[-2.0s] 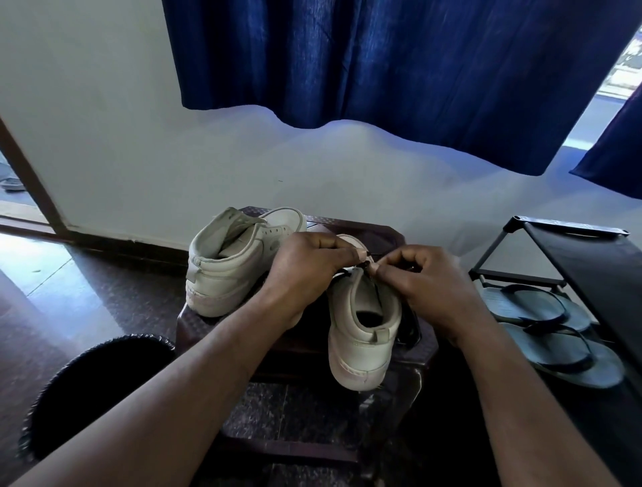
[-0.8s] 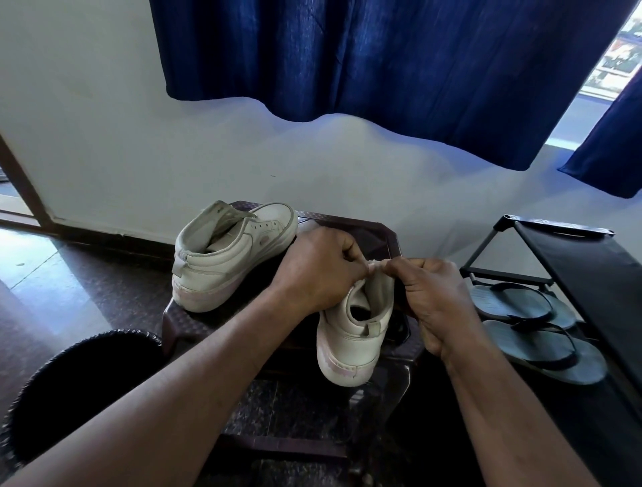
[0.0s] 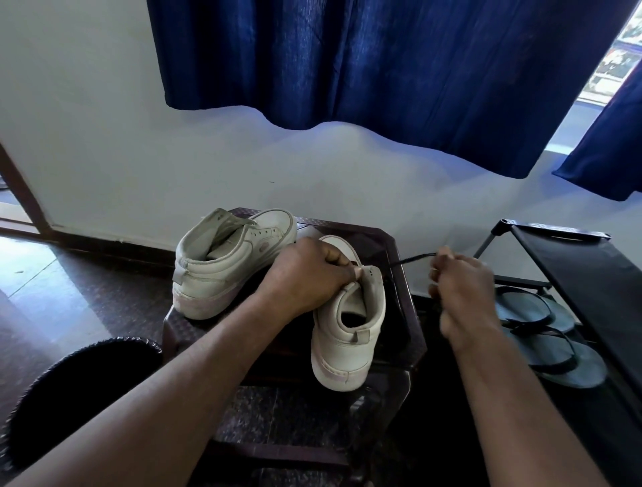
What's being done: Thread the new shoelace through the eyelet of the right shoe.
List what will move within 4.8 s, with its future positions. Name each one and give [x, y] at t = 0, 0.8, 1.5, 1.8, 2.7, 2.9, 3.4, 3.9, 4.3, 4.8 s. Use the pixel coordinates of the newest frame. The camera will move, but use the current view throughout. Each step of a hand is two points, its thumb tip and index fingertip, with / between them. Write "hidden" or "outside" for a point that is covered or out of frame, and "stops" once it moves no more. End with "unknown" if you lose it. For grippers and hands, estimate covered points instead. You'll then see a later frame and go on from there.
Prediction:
black shoelace: [403, 261] [400, 268] [365, 273] [362, 270] [349, 264] [345, 266] [346, 261] [346, 266] [353, 268] [356, 271]
left hand: [359, 268]/[349, 280] [355, 265]/[341, 283] [359, 259]/[350, 273] [357, 254]/[337, 271] [359, 232]/[341, 261] [351, 220]/[335, 247] [345, 213]/[343, 236] [351, 231]/[347, 252] [357, 241]/[351, 263] [354, 256]/[349, 271]
right hand: [435, 252]/[432, 261] [420, 269]/[413, 273] [391, 278]/[393, 287] [368, 269]/[363, 269] [378, 281]/[378, 291] [381, 274]/[376, 278] [389, 284]/[386, 289] [392, 287]/[388, 286] [380, 282]/[380, 280] [387, 287]/[384, 285]

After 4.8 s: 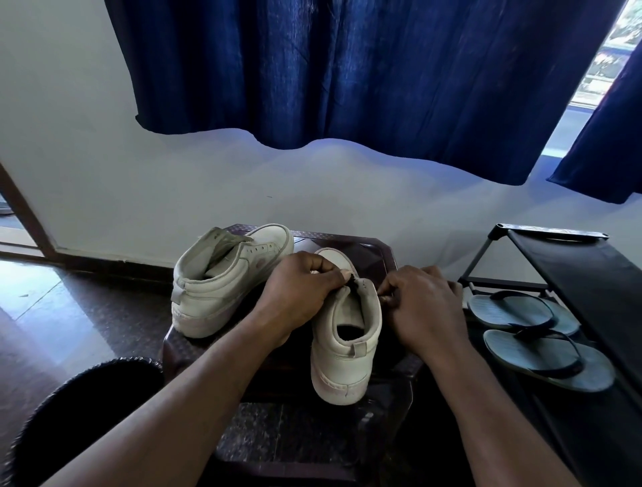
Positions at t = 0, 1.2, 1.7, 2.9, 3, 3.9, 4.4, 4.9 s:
white high-top sneaker: [345, 328] [323, 328] [318, 327] [321, 332] [321, 332] [321, 332] [320, 332] [315, 333]
black shoelace: [352, 283] [336, 281] [338, 280] [369, 239] [376, 231] [361, 239] [368, 246] [318, 275]
left hand: [349, 269]/[345, 284] [311, 267]/[299, 280] [324, 276]/[323, 277] [341, 243]/[332, 269] [332, 230]/[325, 255] [342, 241]/[343, 247] [327, 257]/[328, 262] [311, 272]/[295, 291]
right hand: [383, 297]/[381, 296] [359, 279]/[361, 304] [357, 282]/[356, 297] [409, 232]/[412, 221] [428, 223]/[432, 213] [388, 241]/[387, 232] [422, 227]/[419, 201] [322, 275]/[318, 268]

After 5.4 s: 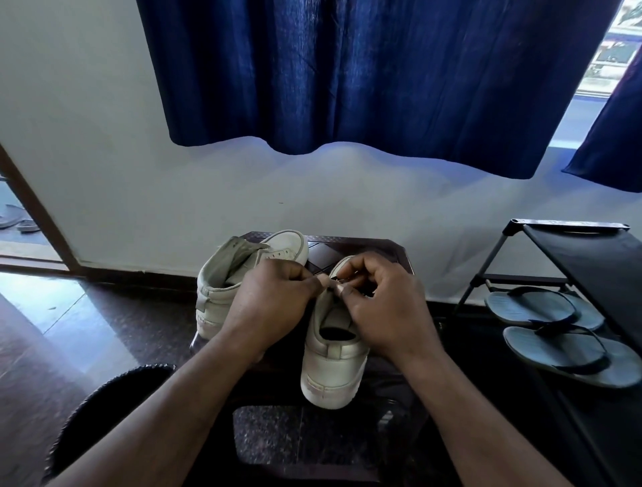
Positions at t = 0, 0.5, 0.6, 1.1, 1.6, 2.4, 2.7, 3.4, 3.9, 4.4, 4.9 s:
white high-top sneaker: [336, 334] [347, 336] [348, 335] [350, 337] [362, 334] stops
black shoelace: [338, 281] [340, 279] [341, 279] [339, 282] [361, 282] [356, 282] [359, 283] [383, 274] [389, 285] [374, 283] [378, 281]
left hand: [327, 273]/[319, 296] [326, 286]/[329, 298] [328, 284]/[331, 296] [323, 283]/[330, 299] [354, 286]/[346, 301] [348, 294]/[343, 299] [347, 292]/[333, 301] [315, 326]/[307, 324] [348, 291]/[338, 305] [309, 334]/[302, 329] [346, 292]/[339, 307]
right hand: [339, 289]/[340, 281] [335, 286]/[352, 284] [334, 287]/[352, 286] [343, 297]/[351, 285] [379, 297]/[367, 272] [375, 297]/[354, 273] [374, 287]/[376, 284] [480, 199]/[462, 228] [440, 209]/[426, 233] [413, 224]/[399, 232] [394, 234]/[384, 237]

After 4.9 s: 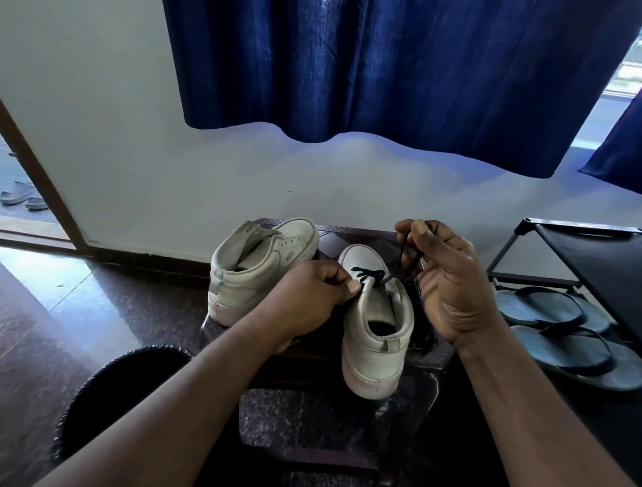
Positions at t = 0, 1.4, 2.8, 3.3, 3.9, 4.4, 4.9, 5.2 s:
black shoelace: [393, 272] [357, 285] [362, 266] [410, 251] [443, 269] [387, 269] [404, 254] [398, 244]
left hand: [359, 281]/[351, 296] [343, 295]/[341, 304] [356, 222]/[353, 214] [367, 270]/[374, 277] [376, 254]/[382, 272] [375, 259]/[375, 247] [393, 251]/[395, 262] [372, 251]/[365, 242]
right hand: [415, 225]/[402, 228] [368, 270]/[371, 274] [363, 266]/[356, 258] [469, 227]/[464, 224] [482, 238]/[510, 242] [399, 241]/[401, 261] [419, 230]/[412, 248] [438, 226]/[436, 238]

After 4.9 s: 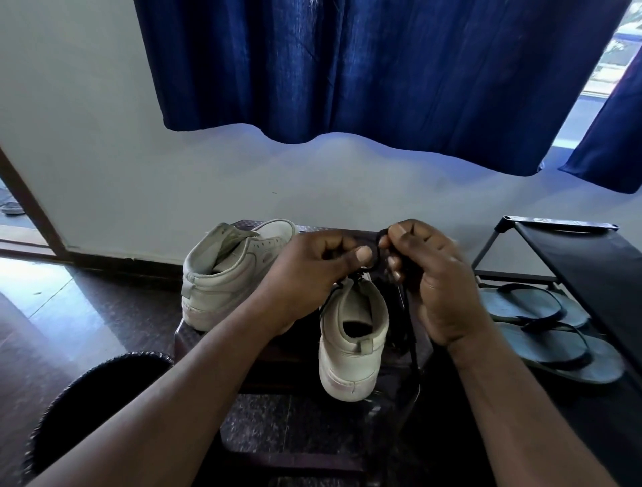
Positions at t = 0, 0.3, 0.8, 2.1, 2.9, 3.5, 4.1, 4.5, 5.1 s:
black shoelace: [377, 253] [371, 244] [362, 239] [360, 256] [361, 267] [373, 281] [374, 282] [373, 282] [370, 277]
left hand: [367, 250]/[369, 262] [347, 251]/[340, 243] [339, 255]/[335, 255] [350, 271]/[362, 255] [358, 259]/[357, 267] [366, 272]/[365, 281] [361, 276]/[363, 285] [367, 275]/[364, 285] [364, 276]/[355, 291]
right hand: [391, 229]/[383, 248] [410, 224]/[406, 236] [397, 231]/[390, 245] [379, 242]/[377, 261] [370, 253]/[379, 270] [373, 284]/[376, 286] [382, 286]/[379, 288] [383, 287]/[378, 287] [374, 277]/[368, 282]

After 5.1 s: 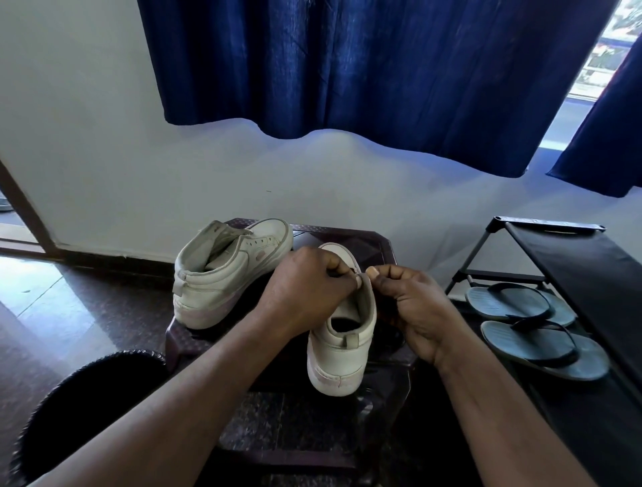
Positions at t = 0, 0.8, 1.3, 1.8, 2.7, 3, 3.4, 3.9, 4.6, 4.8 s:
black shoelace: [362, 275] [365, 276] [367, 275] [380, 279] [349, 275] [351, 277] [360, 278] [342, 272] stops
left hand: [356, 275]/[347, 289] [356, 273]/[352, 286] [356, 270]/[352, 284] [355, 270]/[350, 284] [344, 253]/[348, 268] [346, 252]/[345, 270] [353, 267]/[349, 278] [345, 283]/[336, 266] [319, 283]/[322, 269] [331, 276]/[328, 260]
right hand: [366, 275]/[359, 280] [365, 269]/[365, 283] [372, 266]/[369, 272] [389, 272]/[391, 279] [360, 270]/[361, 284] [377, 290]/[389, 304] [360, 274]/[364, 287] [354, 298]/[344, 264] [360, 288]/[360, 269] [353, 288]/[346, 253]

